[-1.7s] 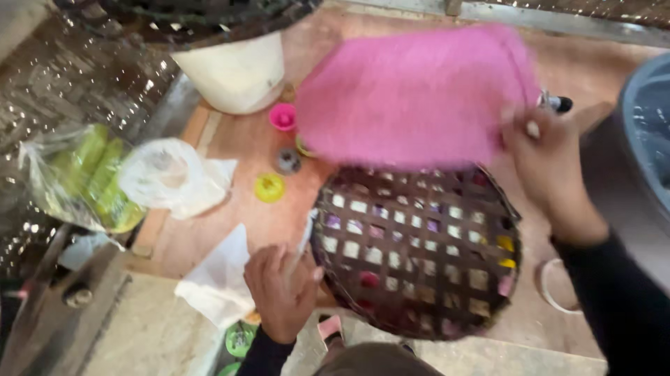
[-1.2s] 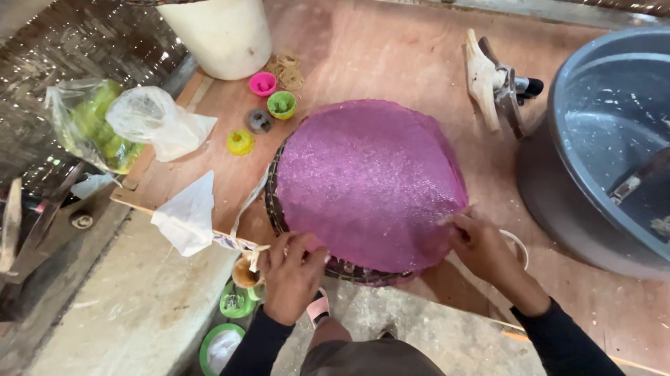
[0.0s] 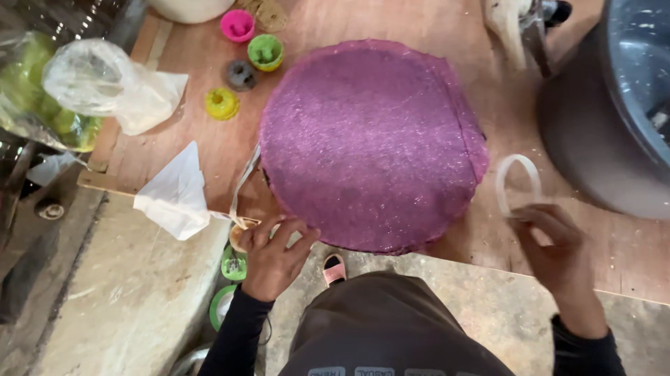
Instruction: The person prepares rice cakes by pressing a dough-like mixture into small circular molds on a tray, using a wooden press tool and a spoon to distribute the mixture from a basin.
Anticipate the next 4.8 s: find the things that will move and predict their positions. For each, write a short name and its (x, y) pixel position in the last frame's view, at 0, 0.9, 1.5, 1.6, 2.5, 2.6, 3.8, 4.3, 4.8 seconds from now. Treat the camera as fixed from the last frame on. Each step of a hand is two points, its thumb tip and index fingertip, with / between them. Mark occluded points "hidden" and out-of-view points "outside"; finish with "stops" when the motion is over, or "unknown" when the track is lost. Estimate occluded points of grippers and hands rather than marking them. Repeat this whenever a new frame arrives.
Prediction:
white plastic ring mold: (519, 186) (348, 217) (348, 217) (348, 217) (348, 217) (348, 217) (348, 217) (348, 217) (346, 212)
light wooden press plunger: (507, 21) outside (376, 188) (375, 181) (373, 199) (380, 196) (349, 181) (305, 152) (288, 153)
dark-handled press barrel: (540, 21) (448, 131) (387, 204) (392, 204) (388, 220) (394, 217) (356, 190) (310, 177) (298, 182)
left hand: (307, 245)/(317, 233) (265, 203)/(218, 155) (119, 122)/(194, 99) (156, 109)/(221, 106) (206, 150)/(229, 169) (215, 146)/(236, 164) (170, 142)/(204, 145) (331, 190)/(314, 154) (319, 184)/(305, 157)
right hand: (509, 220)/(510, 207) (511, 40)/(512, 33) (463, 203)/(442, 224) (445, 185)/(436, 227) (421, 199)/(455, 239) (434, 195)/(473, 231) (396, 191)/(410, 191) (350, 225)/(341, 173) (350, 240)/(343, 185)

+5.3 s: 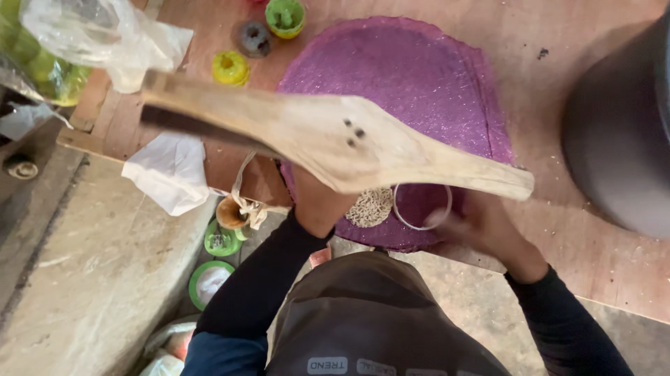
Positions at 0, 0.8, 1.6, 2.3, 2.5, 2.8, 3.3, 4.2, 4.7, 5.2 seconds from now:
white plastic ring mold: (422, 203) hidden hidden hidden (510, 178) stops
light wooden press plunger: (345, 138) (591, 216) outside outside outside outside outside outside outside outside
dark-handled press barrel: (309, 169) (456, 200) (487, 205) (668, 213) outside outside outside outside outside outside
long wooden-handled spatula: hidden hidden hidden outside (659, 162) outside outside outside outside outside
left hand: (368, 162)/(349, 134) (436, 214)/(439, 176) (508, 258)/(524, 227) outside outside outside outside outside outside outside
right hand: (428, 220)/(438, 158) (615, 131)/outside outside outside outside/(666, 142) outside outside outside outside outside

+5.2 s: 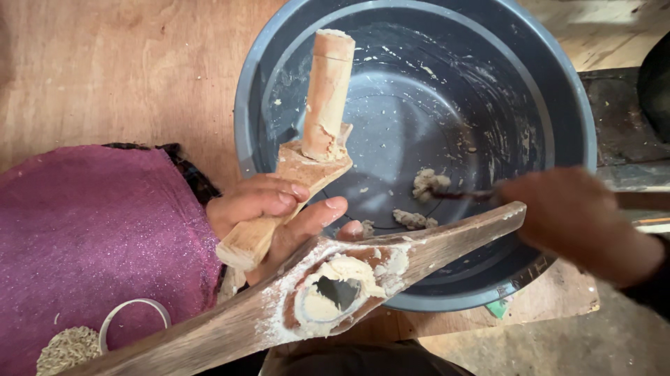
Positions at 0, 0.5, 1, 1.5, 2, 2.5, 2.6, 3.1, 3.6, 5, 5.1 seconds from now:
light wooden press plunger: (317, 157) (316, 154) (316, 156) (314, 161) (299, 89) (408, 67) (397, 61) hidden hidden (385, 73) (371, 73)
dark-handled press barrel: (335, 290) (336, 290) (337, 292) (337, 289) (361, 178) (435, 127) (436, 120) (443, 129) (443, 122) (437, 148) (422, 145)
long wooden-handled spatula: (484, 195) (532, 216) (469, 217) (523, 223) (478, 226) (498, 175) (501, 171) (485, 142) (502, 131) (446, 143) (438, 146)
lump of pale dough: (429, 186) (400, 216) (377, 222) (388, 220) (398, 217) (451, 83) (446, 90) (476, 125) (474, 107) (454, 130) (440, 131)
left hand: (328, 220)/(324, 191) (341, 229)/(326, 190) (329, 230)/(322, 194) (347, 237)/(328, 197) (376, 175)/(347, 123) (480, 147)/(452, 97) (471, 141)/(447, 99) (452, 147)/(441, 99) (451, 132)/(437, 96) (442, 140)/(440, 108) (429, 137)/(432, 107)
right hand: (517, 211)/(525, 208) (512, 215)/(515, 215) (480, 229)/(461, 214) (422, 242)/(410, 228) (521, 241)/(514, 239) (528, 223)/(506, 204) (539, 217)/(525, 190) (551, 180)/(531, 149) (597, 174)/(592, 134) (536, 188)/(514, 154) (532, 194)/(508, 153)

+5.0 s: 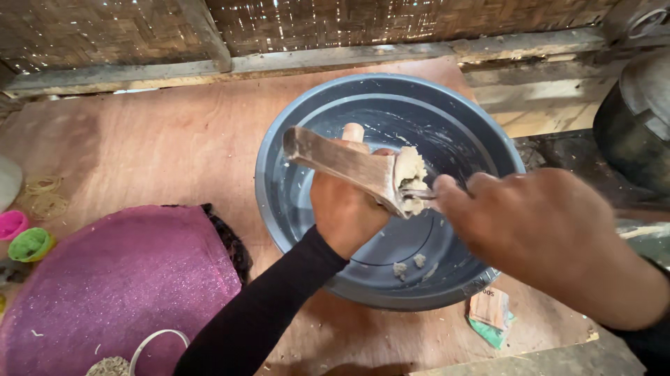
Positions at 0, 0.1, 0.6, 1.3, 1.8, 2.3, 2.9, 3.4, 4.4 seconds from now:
light wooden press plunger: (352, 138) (345, 139) (322, 140) (215, 176) outside (146, 362) outside (100, 348) (122, 358)
dark-handled press barrel: (394, 185) (386, 185) (365, 172) (35, 142) outside outside outside outside outside
long wooden-handled spatula: (424, 194) (419, 197) (442, 211) (459, 214) (444, 195) stops
lump of pale dough: (411, 175) (404, 178) (383, 163) (36, 133) hidden hidden hidden hidden hidden
left hand: (398, 179)/(390, 157) (391, 179)/(388, 158) (382, 169)/(360, 143) (143, 164)/(87, 131) outside outside outside outside outside
right hand: (479, 214)/(459, 190) (481, 221)/(457, 191) (459, 245)/(453, 237) (472, 233)/(477, 234) (202, 333)/(179, 325) outside/(156, 330) outside/(111, 362) (194, 321)/(206, 341) (174, 337)/(219, 363)

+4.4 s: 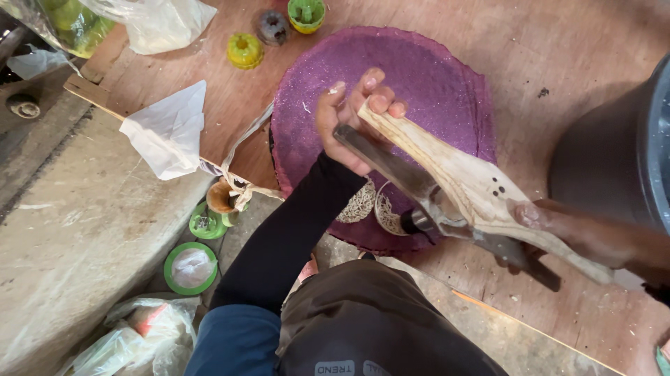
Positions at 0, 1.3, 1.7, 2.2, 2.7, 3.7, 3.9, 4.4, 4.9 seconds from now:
white plastic ring mold: (399, 209) (399, 209) (399, 209) (406, 209) (457, 191) stops
light wooden press plunger: (479, 193) (465, 181) (476, 164) (397, 131) (420, 132) (505, 178) (511, 179) (505, 165) (495, 163)
dark-handled press barrel: (440, 212) (427, 192) (416, 167) (360, 166) (376, 159) (468, 188) (473, 197) (466, 168) (457, 171)
left hand: (340, 86)/(364, 88) (320, 44)/(384, 33) (452, 200)/(452, 149) (415, 176)/(403, 141) (432, 176)/(423, 131) (397, 54)/(405, 83) (402, 68)/(408, 92) (397, 50)/(400, 79) (385, 64)/(389, 89)
right hand: (523, 207)/(499, 248) (492, 211)/(484, 219) (484, 212)/(473, 211) (405, 243)/(419, 188) (501, 157)/(506, 131) (531, 186)/(519, 238) (543, 192)/(547, 247) (528, 185)/(554, 227) (519, 185)/(552, 232)

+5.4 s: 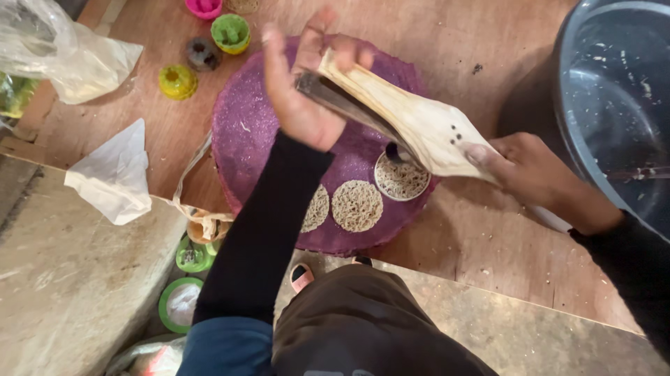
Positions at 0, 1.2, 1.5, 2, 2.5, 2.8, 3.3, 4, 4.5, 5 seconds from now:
white plastic ring mold: (402, 173) (402, 173) (305, 168) (289, 160) (273, 151) stops
light wooden press plunger: (440, 136) (277, 117) (205, 148) (214, 183) (539, 151) outside outside outside outside outside
dark-handled press barrel: (400, 148) (228, 139) (144, 184) (264, 117) (465, 195) (585, 191) outside outside outside outside
long wooden-handled spatula: (644, 174) (644, 174) (644, 174) (644, 174) (644, 174) (644, 174) (644, 174) (644, 174) (644, 174) (632, 189)
left hand: (289, 49)/(304, 72) (315, 142)/(292, 114) (248, 157)/(204, 133) (235, 178)/(189, 154) (441, 160)/(447, 134) (552, 199)/(568, 176) outside outside outside outside
right hand: (468, 155)/(475, 170) (410, 199)/(402, 145) (317, 183)/(291, 131) (263, 149)/(255, 111) (553, 13)/outside outside outside outside outside (662, 192)/(655, 187)

